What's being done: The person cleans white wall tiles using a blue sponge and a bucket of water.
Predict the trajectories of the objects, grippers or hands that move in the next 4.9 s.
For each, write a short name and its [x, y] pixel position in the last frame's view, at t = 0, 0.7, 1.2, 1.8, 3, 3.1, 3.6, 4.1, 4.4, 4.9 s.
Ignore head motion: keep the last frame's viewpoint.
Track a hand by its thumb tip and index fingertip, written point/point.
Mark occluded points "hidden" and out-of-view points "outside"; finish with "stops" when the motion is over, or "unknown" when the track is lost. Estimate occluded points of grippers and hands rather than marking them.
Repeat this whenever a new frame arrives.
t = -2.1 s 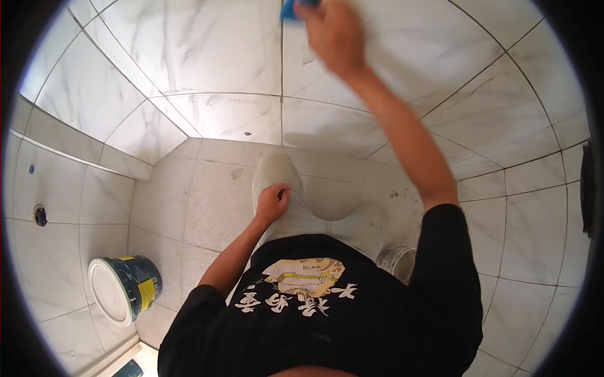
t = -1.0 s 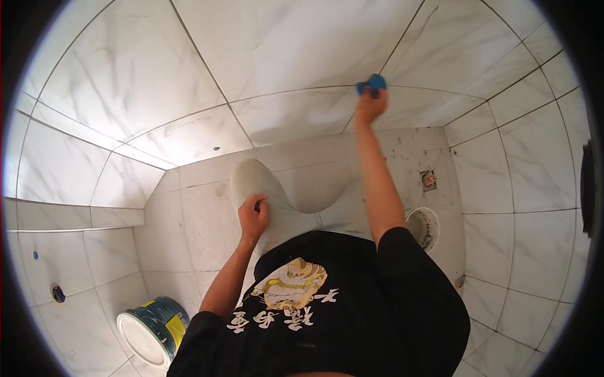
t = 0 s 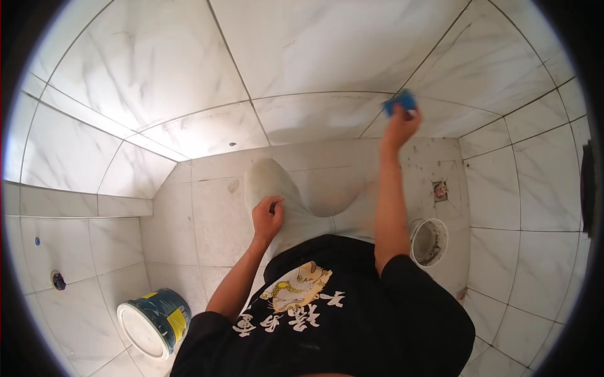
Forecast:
blue sponge: [400, 104] [383, 82] outside outside [423, 241] [418, 231] [421, 217] [424, 196] [426, 177] [90, 128]
left hand: [279, 203]/[281, 199] [280, 201]/[282, 197] [277, 202]/[279, 198] [277, 199]/[279, 194] [468, 319]/[472, 314] [445, 302]/[454, 297] [273, 224]/[266, 229] [213, 272]/[207, 270] [214, 287]/[207, 292] unknown
right hand: [389, 103]/[401, 101] [374, 85]/[385, 88] outside [207, 11]/outside [424, 236]/[429, 229] [410, 232]/[420, 223] [427, 233]/[427, 231] [430, 235]/[434, 234] [417, 181]/[421, 165] [98, 131]/[96, 128]

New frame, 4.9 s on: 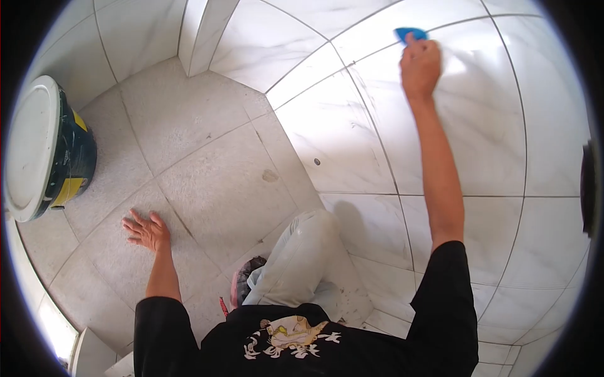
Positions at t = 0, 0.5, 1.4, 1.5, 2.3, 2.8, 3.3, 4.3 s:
blue sponge: [411, 36] [380, 45] [290, 111] [283, 67] [326, 57] [332, 106] [332, 139] [288, 88]
right hand: [402, 45]/[406, 42] [369, 53]/[368, 47] [301, 105]/[295, 106] [297, 72]/[285, 69] [338, 62]/[332, 60] [351, 118]/[338, 113] [347, 139]/[343, 140] [300, 94]/[295, 92]

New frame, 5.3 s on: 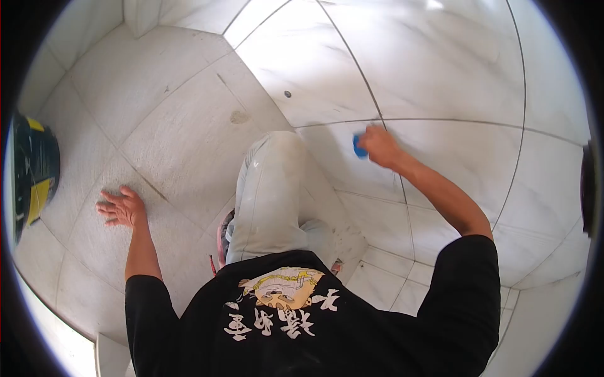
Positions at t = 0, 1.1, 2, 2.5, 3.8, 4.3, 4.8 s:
blue sponge: [361, 145] [286, 7] [338, 122] [292, 151] [297, 141] [297, 130] [364, 126]
left hand: [122, 186]/[100, 192] [123, 186]/[101, 191] [121, 186]/[101, 193] [118, 185]/[98, 191] [181, 152]/[151, 132] [174, 152]/[145, 136] [192, 152]/[155, 131]
right hand: [368, 137]/[363, 136] [297, 8]/[296, 8] [334, 128]/[338, 122] [300, 151]/[296, 148] [295, 140]/[296, 139] [303, 135]/[301, 134] [363, 135]/[362, 129]

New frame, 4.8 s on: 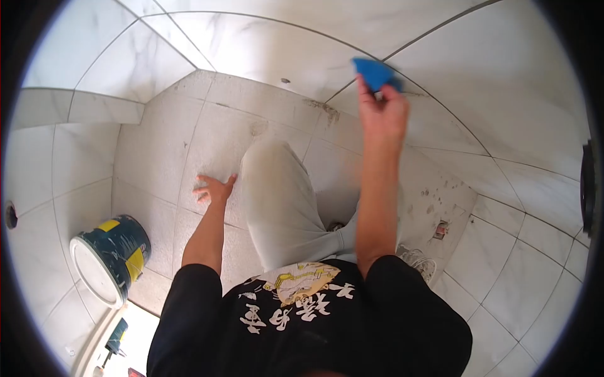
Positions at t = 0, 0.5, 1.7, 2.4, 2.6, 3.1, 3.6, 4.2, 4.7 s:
blue sponge: [377, 75] [323, 95] [355, 84] [340, 95] [329, 105] [332, 97] [324, 121] [332, 107] [449, 162]
right hand: [379, 90]/[377, 80] [325, 98]/[326, 90] [356, 89]/[356, 85] [344, 98]/[347, 92] [337, 103]/[339, 96] [336, 103]/[336, 97] [330, 120]/[327, 115] [341, 104]/[337, 98] [463, 167]/[458, 155]

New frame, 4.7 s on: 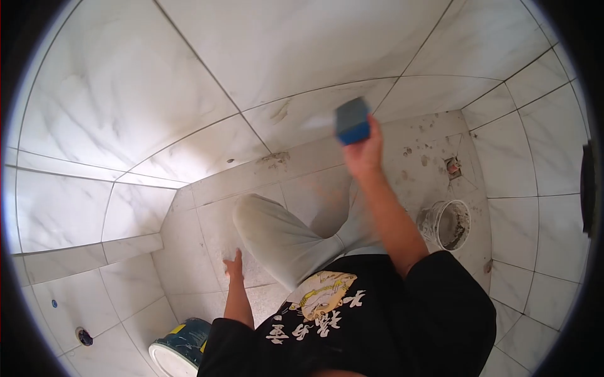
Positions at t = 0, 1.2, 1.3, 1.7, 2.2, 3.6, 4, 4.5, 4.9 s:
blue sponge: [353, 121] [280, 135] [270, 112] [374, 82] [412, 111] [359, 131] [351, 135] [350, 138] [357, 136]
left hand: [242, 252]/[223, 262] [283, 207]/[244, 197] [284, 204]/[244, 194] [286, 205]/[247, 194] [288, 201]/[251, 188] [348, 161]/[335, 142] stops
right hand: [366, 113]/[356, 108] [283, 133]/[280, 129] [281, 112]/[276, 107] [364, 87]/[376, 84] [400, 112]/[410, 105] [363, 133]/[367, 133] [359, 133]/[363, 135] stops

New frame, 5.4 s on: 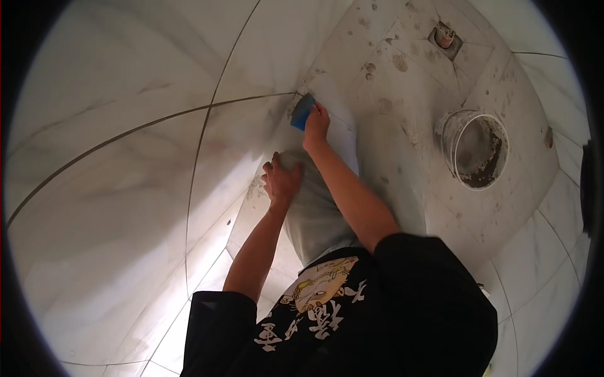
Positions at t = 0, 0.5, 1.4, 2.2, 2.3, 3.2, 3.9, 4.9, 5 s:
blue sponge: [303, 111] [277, 107] [288, 103] [287, 96] [286, 95] [295, 94] [203, 110] [124, 182] [238, 144]
left hand: [300, 166]/[274, 153] [301, 162]/[274, 149] [300, 166]/[275, 154] [299, 168]/[274, 155] [300, 168]/[275, 155] [297, 169]/[272, 157] [306, 210]/[279, 193] [310, 204]/[281, 188] [310, 205]/[281, 189]
right hand: [307, 106]/[305, 101] [275, 110]/[283, 98] [293, 106]/[298, 98] [281, 99]/[286, 86] [281, 95]/[286, 86] [296, 93]/[302, 84] [196, 100]/[201, 60] [155, 182]/[125, 177] [240, 144]/[221, 127]

